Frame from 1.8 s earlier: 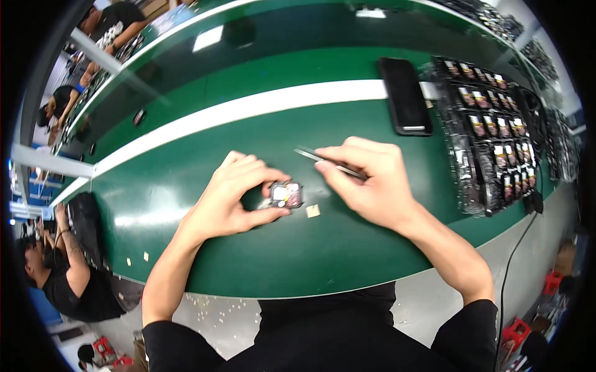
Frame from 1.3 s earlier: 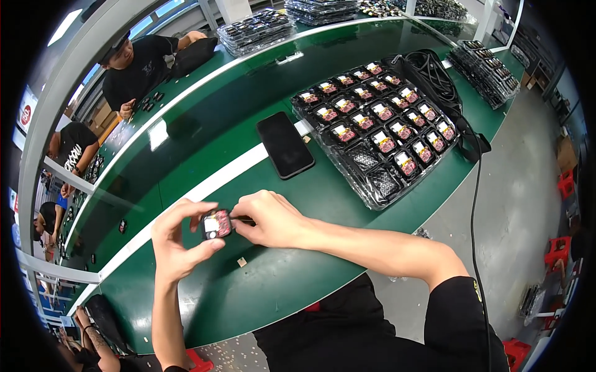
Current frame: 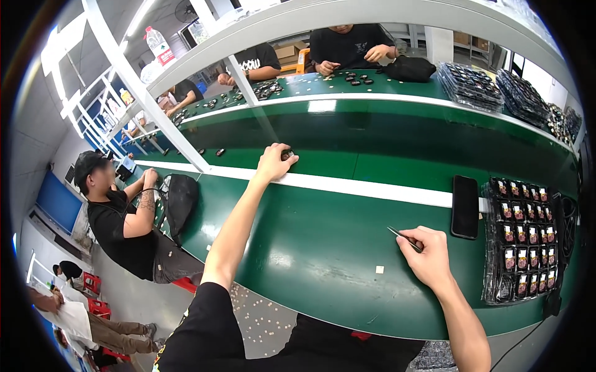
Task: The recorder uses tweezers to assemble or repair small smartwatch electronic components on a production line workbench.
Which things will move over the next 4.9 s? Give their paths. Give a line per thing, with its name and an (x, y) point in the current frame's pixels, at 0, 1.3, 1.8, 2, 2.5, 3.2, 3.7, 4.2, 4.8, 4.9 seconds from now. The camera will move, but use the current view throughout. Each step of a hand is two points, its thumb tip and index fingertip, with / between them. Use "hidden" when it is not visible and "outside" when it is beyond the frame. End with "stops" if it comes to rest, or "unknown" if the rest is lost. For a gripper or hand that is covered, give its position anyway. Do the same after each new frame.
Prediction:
metal tweezers: (404, 238) (404, 248) (396, 254) stops
open smartwatch case: (287, 154) (371, 240) (371, 249) (372, 249) (372, 247) (368, 250) stops
left hand: (299, 158)/(294, 148) (362, 253)/(375, 231) (359, 263)/(376, 239) (359, 263)/(376, 239) (359, 261)/(373, 237) (353, 262)/(370, 240) stops
right hand: (403, 240)/(404, 234) (400, 248)/(400, 240) (396, 255)/(394, 251) (394, 254)/(392, 251) (395, 256)/(392, 247) (392, 256)/(388, 249) stops

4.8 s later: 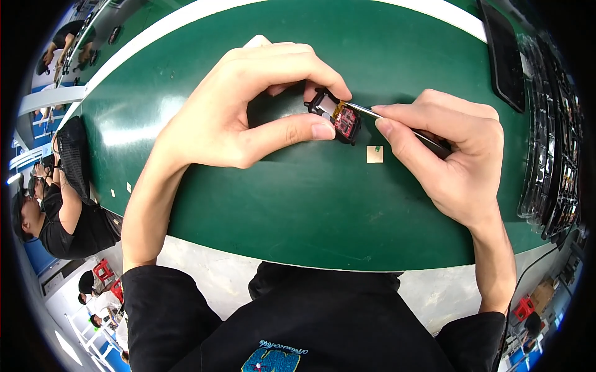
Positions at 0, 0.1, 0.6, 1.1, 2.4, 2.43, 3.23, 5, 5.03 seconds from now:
metal tweezers: (395, 125) (395, 125) (396, 127) (395, 128) (404, 96) (407, 102) hidden hidden hidden
open smartwatch case: (334, 115) (333, 115) (334, 115) (335, 116) (534, 184) (551, 206) (561, 198) stops
clear plastic tray: hidden hidden hidden hidden hidden hidden (436, 209) (421, 197) (421, 197)
left hand: (313, 140)/(340, 97) (313, 141)/(338, 97) (314, 141)/(337, 95) (312, 141)/(338, 98) (484, 207)/(546, 135) (510, 226)/(570, 169) (517, 220)/(563, 208) (543, 206)/(574, 195) (543, 206)/(574, 194)
right hand: (388, 127)/(380, 111) (387, 126)/(379, 111) (386, 127)/(377, 112) (389, 129)/(379, 115) (417, 123)/(410, 94) (423, 148)/(416, 112) (416, 233)/(409, 243) (399, 222)/(396, 225) (399, 223)/(396, 225)

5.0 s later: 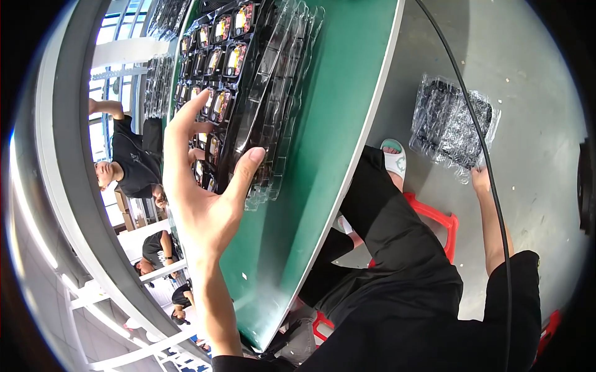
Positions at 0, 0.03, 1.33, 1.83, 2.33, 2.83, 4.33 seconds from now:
metal tweezers: hidden hidden hidden hidden (533, 174) hidden (257, 129)
clear plastic tray: (455, 127) (456, 128) (462, 138) (461, 130) (498, 113) hidden (211, 110)
left hand: (257, 151)/(206, 97) (258, 151)/(207, 96) (252, 147)/(227, 85) (243, 147)/(212, 82) (264, 168)/(222, 108) (249, 175)/(200, 133) (180, 100)/(185, 90)
right hand: (472, 168)/(475, 170) (473, 168)/(476, 170) (481, 181)/(478, 187) (482, 178)/(476, 183) (528, 172)/(521, 176) unknown

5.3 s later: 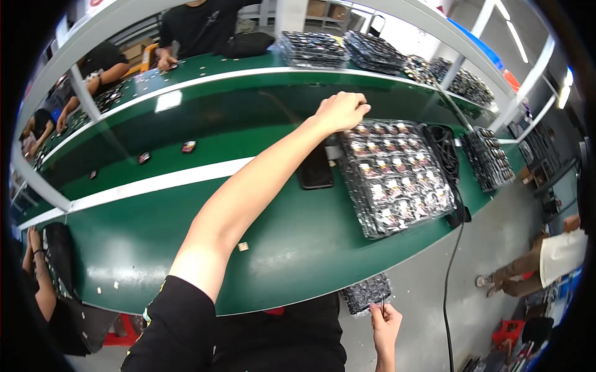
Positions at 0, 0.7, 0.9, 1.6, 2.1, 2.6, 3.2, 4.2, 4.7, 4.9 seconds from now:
metal tweezers: (383, 307) (292, 222) (275, 184) (258, 194) (257, 223) stops
open smartwatch case: hidden (203, 141) (209, 148) (229, 225) (226, 222) (226, 222) (227, 219) (224, 226) stops
left hand: (368, 110)/(362, 106) (209, 147)/(209, 131) (213, 154)/(215, 136) (229, 243)/(232, 215) (228, 242)/(230, 214) (226, 242)/(229, 214) (224, 237)/(227, 211) (221, 246)/(226, 217) stops
right hand: (373, 305)/(372, 314) (274, 226)/(281, 231) (259, 189)/(264, 194) (260, 200)/(258, 202) (257, 224)/(252, 219) (253, 223)/(248, 218) (254, 221)/(245, 212) (252, 226)/(247, 220) stops

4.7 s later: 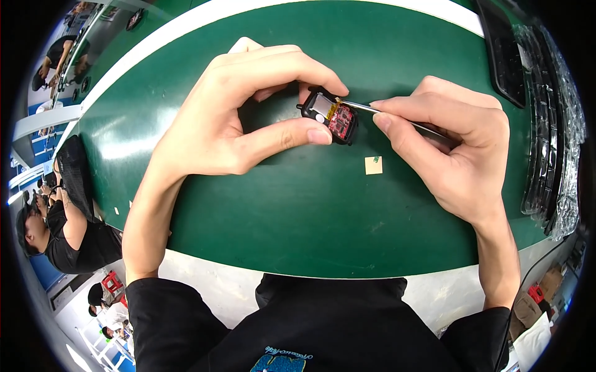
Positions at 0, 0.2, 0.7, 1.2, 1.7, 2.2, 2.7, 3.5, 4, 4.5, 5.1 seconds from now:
metal tweezers: (398, 120) (396, 120) (395, 123) (397, 128) (411, 106) (386, 115) (509, 120) hidden (435, 88) (408, 130) (398, 130)
open smartwatch case: (330, 115) (331, 116) (328, 117) (330, 118) (340, 116) (355, 120) (477, 114) hidden hidden hidden hidden
open smartwatch case: hidden hidden hidden hidden hidden outside outside (365, 8) (320, 99) (339, 123) (336, 122)
left hand: (312, 150)/(332, 92) (313, 146)/(333, 95) (312, 147)/(332, 97) (314, 144)/(335, 98) (322, 144)/(343, 90) (322, 152)/(363, 77) (322, 31)/(331, 1) (351, 26)/outside (322, 141)/(331, 68) (326, 157)/(340, 96) (324, 159)/(340, 94)
right hand: (388, 122)/(379, 108) (388, 122)/(379, 108) (387, 123)/(377, 109) (390, 126)/(384, 114) (403, 111)/(401, 98) (363, 148)/(371, 99) (472, 149)/(512, 110) unknown

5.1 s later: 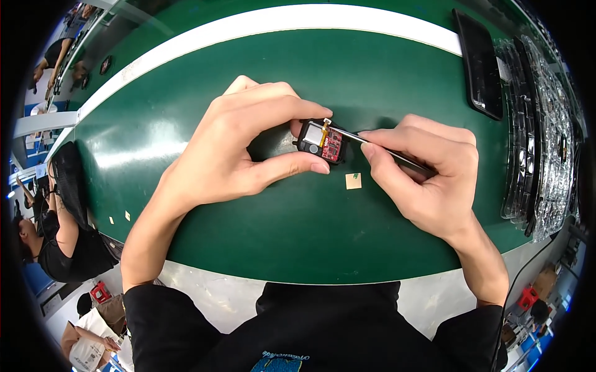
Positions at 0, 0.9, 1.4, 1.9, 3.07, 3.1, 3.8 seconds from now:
metal tweezers: (377, 148) (376, 149) (375, 152) (375, 153) (369, 141) (367, 139) (543, 156)
open smartwatch case: (321, 141) (315, 144) (316, 145) (317, 145) (317, 144) (319, 145) (532, 144)
left hand: (310, 175)/(325, 116) (299, 183)/(314, 120) (306, 181)/(320, 124) (303, 177)/(318, 129) (307, 175)/(329, 122) (306, 177)/(331, 121) outside
right hand: (374, 149)/(369, 137) (372, 150)/(364, 135) (370, 152)/(362, 136) (369, 154)/(361, 138) (361, 156)/(362, 128) (353, 164)/(356, 130) (518, 163)/(544, 142)

